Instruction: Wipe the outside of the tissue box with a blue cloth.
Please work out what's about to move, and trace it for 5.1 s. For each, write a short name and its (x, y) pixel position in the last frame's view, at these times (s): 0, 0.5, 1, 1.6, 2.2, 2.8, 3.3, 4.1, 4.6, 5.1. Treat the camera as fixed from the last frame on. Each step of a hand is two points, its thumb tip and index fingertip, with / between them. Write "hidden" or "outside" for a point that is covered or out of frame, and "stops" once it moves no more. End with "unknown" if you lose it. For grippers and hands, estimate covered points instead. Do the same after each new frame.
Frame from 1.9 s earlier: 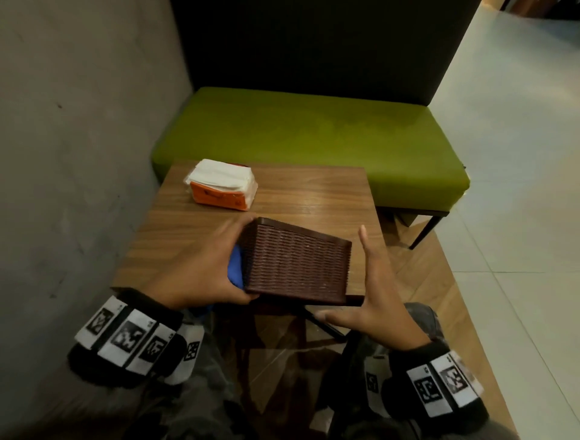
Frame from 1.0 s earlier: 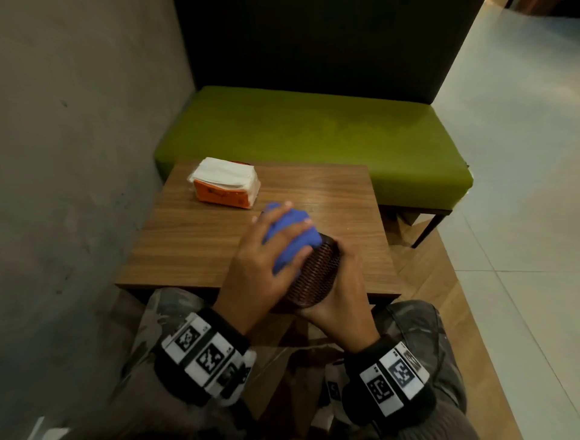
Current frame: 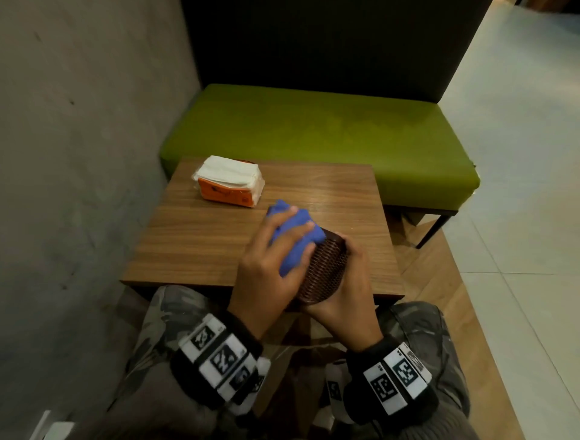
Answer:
brown woven tissue box: (313, 263) (312, 242) (310, 244) (287, 237) (303, 250) (302, 257) (295, 246) (278, 241) (289, 251) (273, 234)
blue cloth: (295, 234) (295, 269) (280, 247) (334, 245) (255, 242) (243, 269) (258, 248) (316, 236) (256, 204) (315, 242)
left hand: (310, 245)/(310, 222) (305, 283)/(309, 258) (291, 239)/(292, 223) (343, 262)/(349, 243) (268, 240)/(270, 224) (264, 307)/(277, 217) (286, 275)/(294, 192) (311, 241)/(323, 212) (273, 209)/(270, 191) (321, 255)/(327, 227)
right hand: (292, 288)/(334, 233) (303, 283)/(353, 232) (297, 283)/(347, 231) (300, 267)/(316, 238) (299, 290)/(337, 230) (315, 302)/(339, 221) (282, 275)/(319, 219) (285, 281)/(328, 226) stops

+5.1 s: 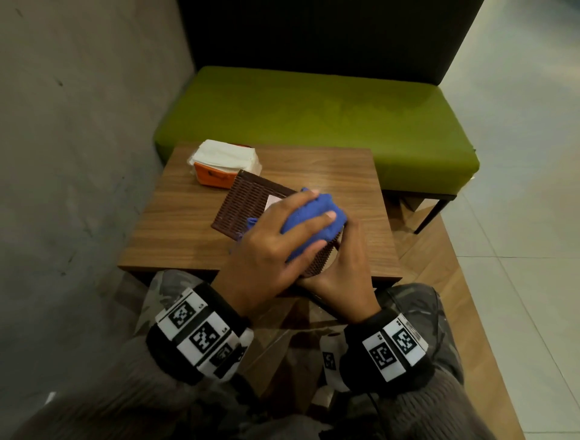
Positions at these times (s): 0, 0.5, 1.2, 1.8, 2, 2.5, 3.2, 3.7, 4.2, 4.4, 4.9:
brown woven tissue box: (270, 216) (269, 217) (288, 226) (293, 243) (285, 243) (301, 233) (294, 230) (294, 233) (295, 245) (307, 250) (289, 245)
blue cloth: (313, 222) (310, 234) (246, 208) (268, 204) (301, 234) (226, 265) (239, 249) (225, 212) (275, 198) (300, 210) (265, 197)
left hand: (318, 236)/(324, 207) (315, 249)/(319, 220) (258, 212)/(251, 193) (280, 210)/(279, 192) (302, 249)/(309, 224) (254, 276)/(251, 194) (260, 264)/(271, 189) (236, 187)/(226, 175) (287, 202)/(279, 179) (312, 218)/(309, 191) (276, 194)/(270, 183)
right hand: (285, 265)/(327, 209) (289, 266)/(328, 209) (292, 268)/(332, 209) (288, 276)/(324, 218) (294, 279)/(332, 221) (324, 282)/(351, 211) (296, 274)/(345, 195) (290, 272)/(332, 210) (281, 277)/(322, 215) stops

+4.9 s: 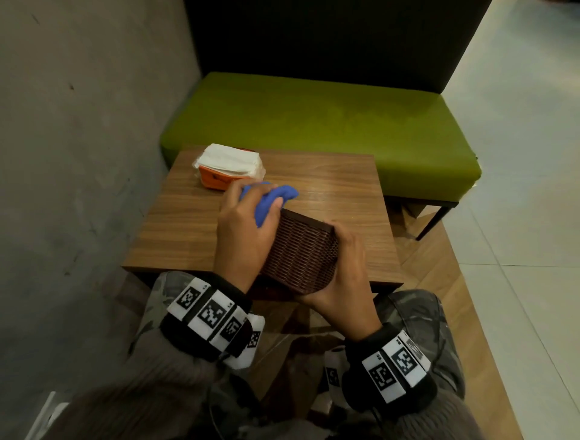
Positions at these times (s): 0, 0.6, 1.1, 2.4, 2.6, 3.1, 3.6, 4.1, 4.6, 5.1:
brown woven tissue box: (292, 249) (292, 211) (299, 227) (323, 236) (316, 242) (307, 252) (319, 225) (315, 217) (319, 203) (329, 203)
blue cloth: (269, 201) (304, 245) (264, 212) (248, 249) (241, 247) (243, 232) (268, 225) (272, 224) (283, 251) (283, 255)
left hand: (280, 198)/(274, 187) (324, 254)/(330, 226) (271, 214)/(266, 193) (269, 226)/(262, 210) (265, 226)/(249, 208) (264, 227)/(254, 202) (279, 226)/(280, 192) (284, 232)/(283, 204) (284, 267)/(298, 237) (287, 264)/(297, 233)
right hand: (285, 280)/(324, 222) (295, 256)/(322, 195) (297, 268)/(339, 203) (354, 292)/(366, 223) (370, 239)/(325, 239) (360, 247)/(314, 247) (347, 255)/(329, 232) (339, 247)/(335, 227) (343, 238)/(360, 207) (344, 244)/(377, 206)

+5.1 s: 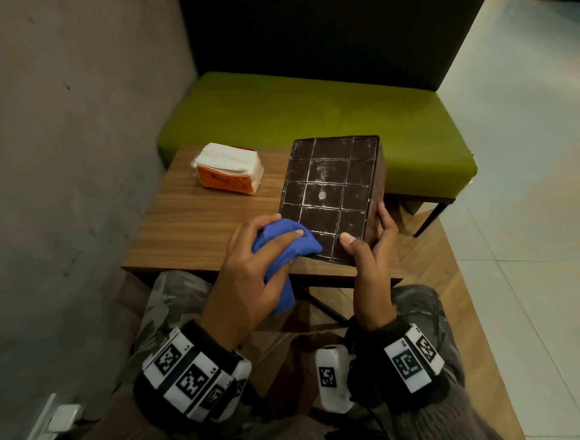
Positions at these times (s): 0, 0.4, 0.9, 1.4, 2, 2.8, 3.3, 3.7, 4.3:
brown woven tissue box: (330, 199) (331, 198) (323, 194) (319, 195) (291, 221) (320, 208) (312, 214) (309, 221) (315, 218)
blue cloth: (285, 251) (283, 246) (283, 235) (297, 264) (256, 293) (227, 251) (301, 249) (289, 259) (293, 269)
left hand: (289, 260)/(298, 229) (291, 249)/(300, 223) (294, 242)/(301, 220) (299, 266)/(312, 234) (260, 225)/(266, 218) (222, 222)/(211, 216) (300, 264)/(309, 232) (295, 264)/(299, 239) (295, 279)/(302, 254)
right hand: (346, 239)/(377, 201) (334, 237)/(377, 199) (328, 229)/(365, 194) (333, 228)/(363, 198) (338, 238)/(328, 208) (340, 239)/(355, 218) (336, 240)/(355, 218) (334, 245)/(354, 220) (347, 240)/(356, 217)

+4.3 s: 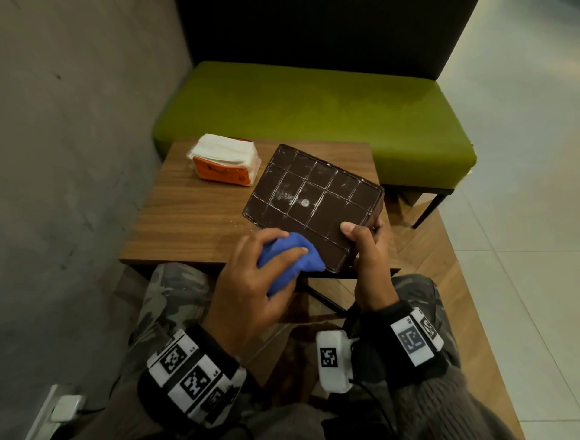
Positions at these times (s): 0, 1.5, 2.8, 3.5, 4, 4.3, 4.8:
brown woven tissue box: (312, 207) (309, 216) (293, 184) (308, 206) (310, 214) (310, 215) (310, 201)
blue cloth: (290, 259) (264, 250) (268, 275) (299, 232) (269, 222) (282, 231) (260, 204)
left hand: (292, 269)/(299, 243) (263, 246)/(271, 218) (263, 216)/(277, 223) (310, 248)/(310, 214) (274, 234)/(280, 211) (286, 243)/(298, 221) (266, 212)/(268, 191)
right hand: (344, 229)/(354, 206) (344, 235)/(352, 209) (336, 229)/(355, 197) (323, 219)/(356, 187) (322, 229)/(358, 194) (322, 226)/(359, 191) (323, 211)/(361, 180)

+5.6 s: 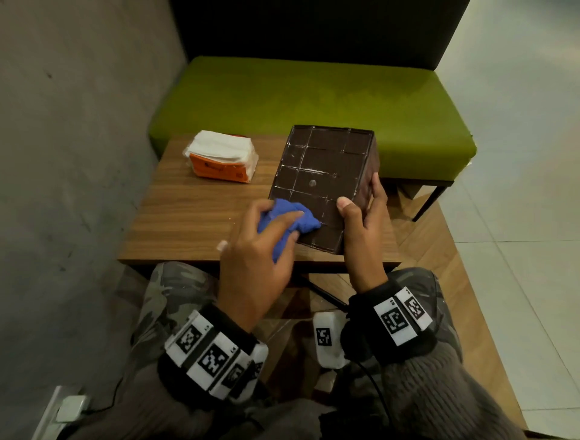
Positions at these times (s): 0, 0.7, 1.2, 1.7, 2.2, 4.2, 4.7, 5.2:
brown woven tissue box: (323, 187) (320, 193) (316, 204) (310, 205) (311, 206) (310, 195) (311, 197) (316, 203)
blue cloth: (288, 223) (305, 222) (274, 222) (281, 203) (286, 214) (258, 255) (307, 248) (238, 221)
left hand: (297, 234)/(297, 211) (308, 242)/(312, 207) (277, 223)/(283, 195) (285, 210)/(282, 184) (284, 221)/(291, 196) (262, 218)/(239, 199) (313, 255)/(317, 217) (250, 218)/(244, 187)
right hand: (344, 202)/(373, 170) (343, 207)/(372, 169) (338, 217)/(361, 182) (317, 218)/(357, 176) (325, 220)/(358, 181) (326, 218)/(371, 190) (341, 209)/(378, 188) (347, 213)/(386, 186)

